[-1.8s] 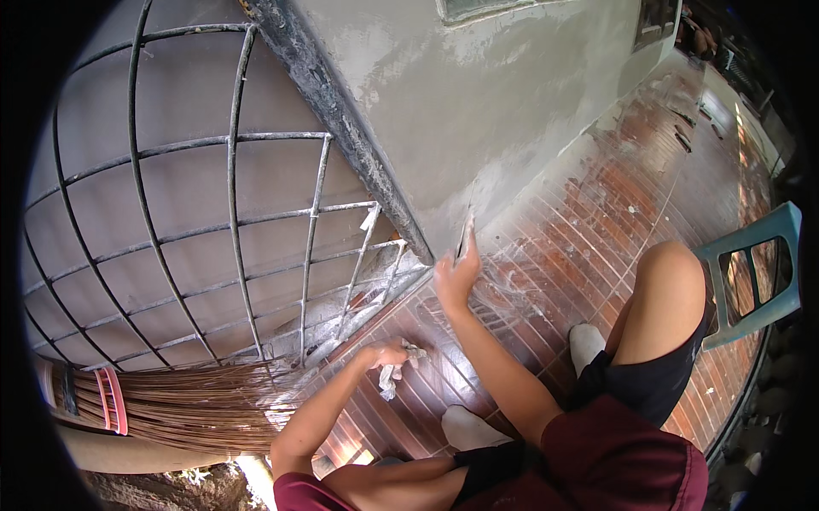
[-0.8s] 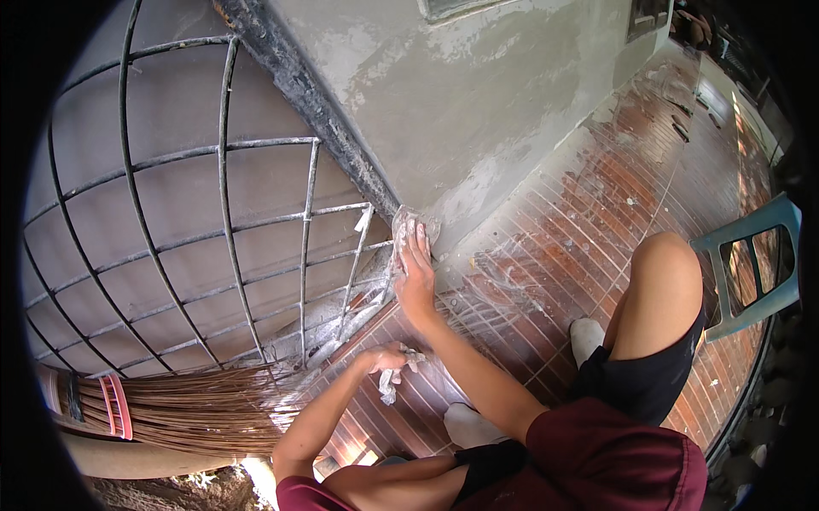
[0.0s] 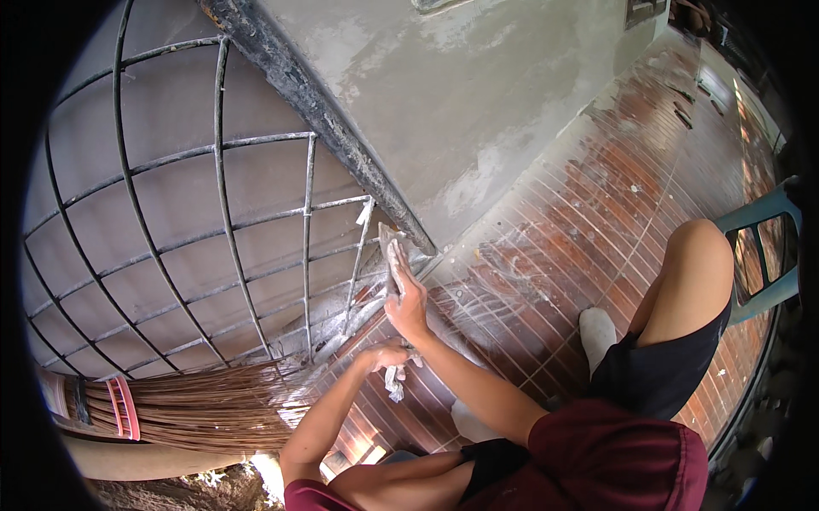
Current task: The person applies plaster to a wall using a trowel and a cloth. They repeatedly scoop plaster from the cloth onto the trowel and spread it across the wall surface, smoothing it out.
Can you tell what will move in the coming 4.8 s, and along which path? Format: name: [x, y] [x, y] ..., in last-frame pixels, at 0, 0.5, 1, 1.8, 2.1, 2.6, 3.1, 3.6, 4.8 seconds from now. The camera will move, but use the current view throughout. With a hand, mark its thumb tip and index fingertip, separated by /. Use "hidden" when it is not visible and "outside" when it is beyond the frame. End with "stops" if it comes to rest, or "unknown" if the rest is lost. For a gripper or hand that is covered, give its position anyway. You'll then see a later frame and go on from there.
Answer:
red plaster-covered trowel: [390, 253] [430, 169] [482, 143] [487, 185] [476, 211] [509, 227] [491, 244] [490, 244] [479, 255]
crumpled white cloth: [398, 372] [400, 365] [402, 359] [411, 358] [421, 341] [423, 254] [440, 255] [438, 261] [448, 259]
left hand: [411, 353]/[423, 348] [421, 351]/[426, 352] [421, 347]/[425, 346] [427, 348]/[439, 346] [434, 319]/[442, 330] [434, 259]/[440, 252] [436, 264]/[446, 248] [439, 271]/[448, 262] [438, 273]/[456, 246]
right hand: [400, 282]/[404, 242] [416, 207]/[430, 170] [460, 185]/[476, 153] [487, 226]/[492, 197] [508, 220]/[489, 200] [534, 226]/[518, 212] [518, 238]/[502, 229] [515, 241]/[504, 231] [504, 247]/[488, 241]

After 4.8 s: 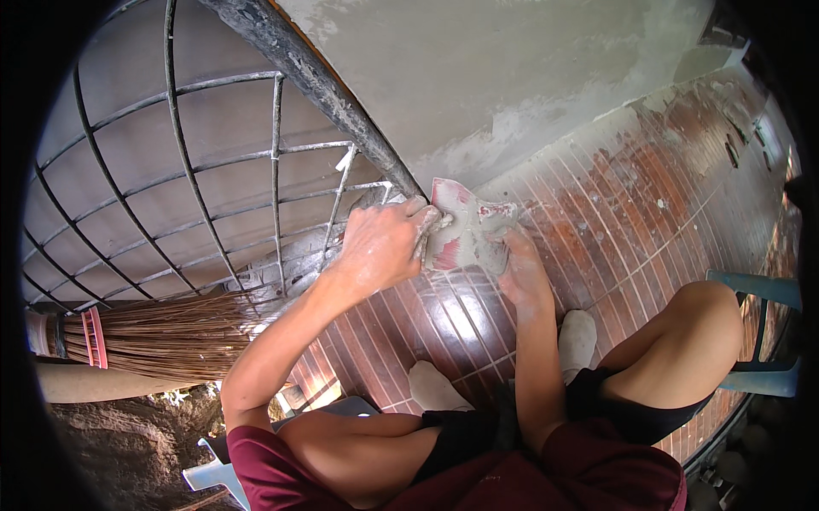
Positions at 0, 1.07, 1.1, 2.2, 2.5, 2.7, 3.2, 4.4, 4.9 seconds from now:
red plaster-covered trowel: [467, 229] [474, 231] [474, 230] outside [324, 23] [365, 43] [356, 48] outside [290, 17]
left hand: [414, 240]/[441, 214] [413, 238]/[419, 222] [413, 240]/[418, 224] [431, 327]/[436, 322] [432, 310]/[436, 303] [431, 317]/[432, 307] [428, 309]/[430, 300] [437, 306]/[444, 296] [438, 302]/[446, 291]
right hand: [497, 227]/[482, 215] [501, 231]/[489, 219] [501, 231]/[490, 220] [426, 25]/outside [322, 88]/[325, 17] [380, 92]/[375, 1] [358, 95]/[364, 9] [304, 40]/outside [274, 77]/outside

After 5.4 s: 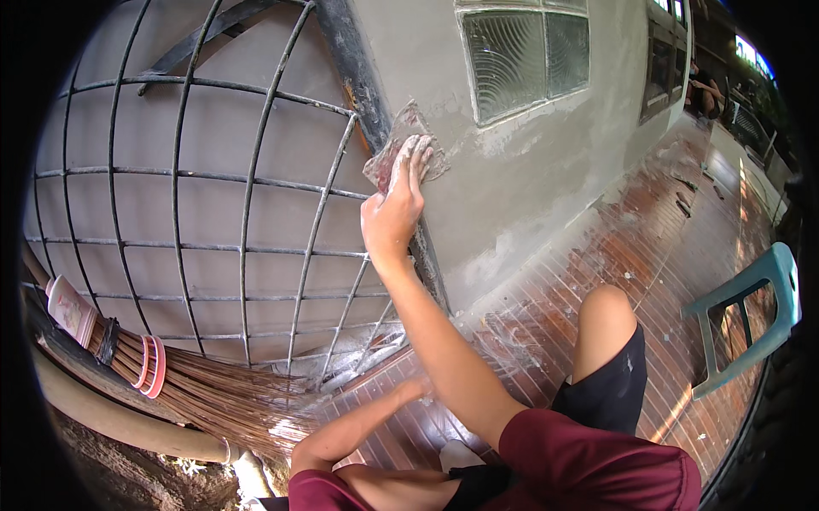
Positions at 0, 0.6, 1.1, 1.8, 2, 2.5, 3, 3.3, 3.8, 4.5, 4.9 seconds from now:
red plaster-covered trowel: [404, 152] [393, 190] [503, 271] [508, 287] [510, 289] [513, 291] [506, 292] stops
crumpled white cloth: hidden hidden [436, 329] [449, 319] [451, 317] [438, 330] [437, 318] [437, 320] [445, 326] [443, 331] [443, 321]
left hand: [461, 384]/[467, 376] [446, 380]/[454, 367] [436, 329]/[442, 325] [451, 322]/[453, 301] [452, 309]/[455, 312] [440, 313]/[445, 324] [445, 322]/[449, 320] [447, 323]/[454, 320] [439, 333]/[453, 331] [433, 336]/[444, 331] [436, 326]/[445, 319]
right hand: [387, 193]/[415, 137] [380, 231]/[401, 174] [527, 279]/[511, 263] [531, 292]/[520, 281] [533, 296]/[522, 285] [536, 297]/[523, 286] [530, 297]/[519, 287] [533, 297]/[523, 288] [529, 298]/[522, 289] stops

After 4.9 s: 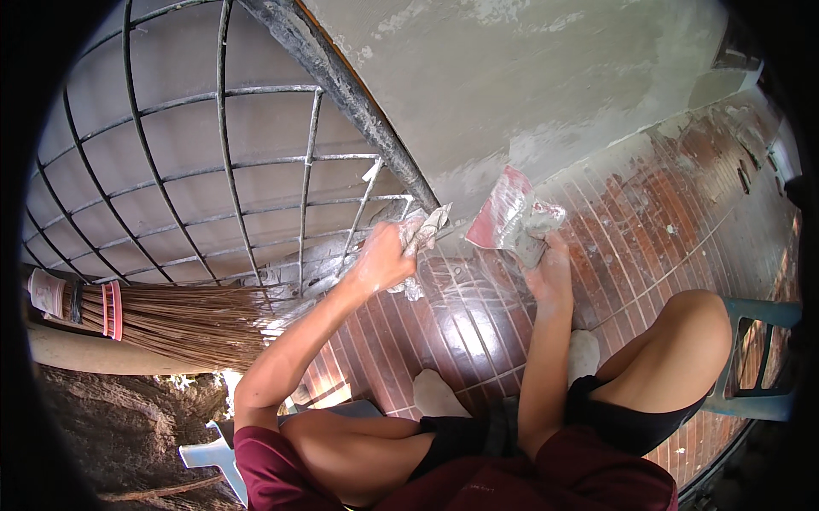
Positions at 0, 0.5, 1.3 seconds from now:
red plaster-covered trowel: [513, 217] [492, 227] [482, 237]
left hand: [410, 246]/[423, 238] [415, 242]/[430, 230] [438, 234]/[430, 228]
right hand: [537, 231]/[530, 217] [518, 237]/[507, 223] [510, 242]/[499, 228]

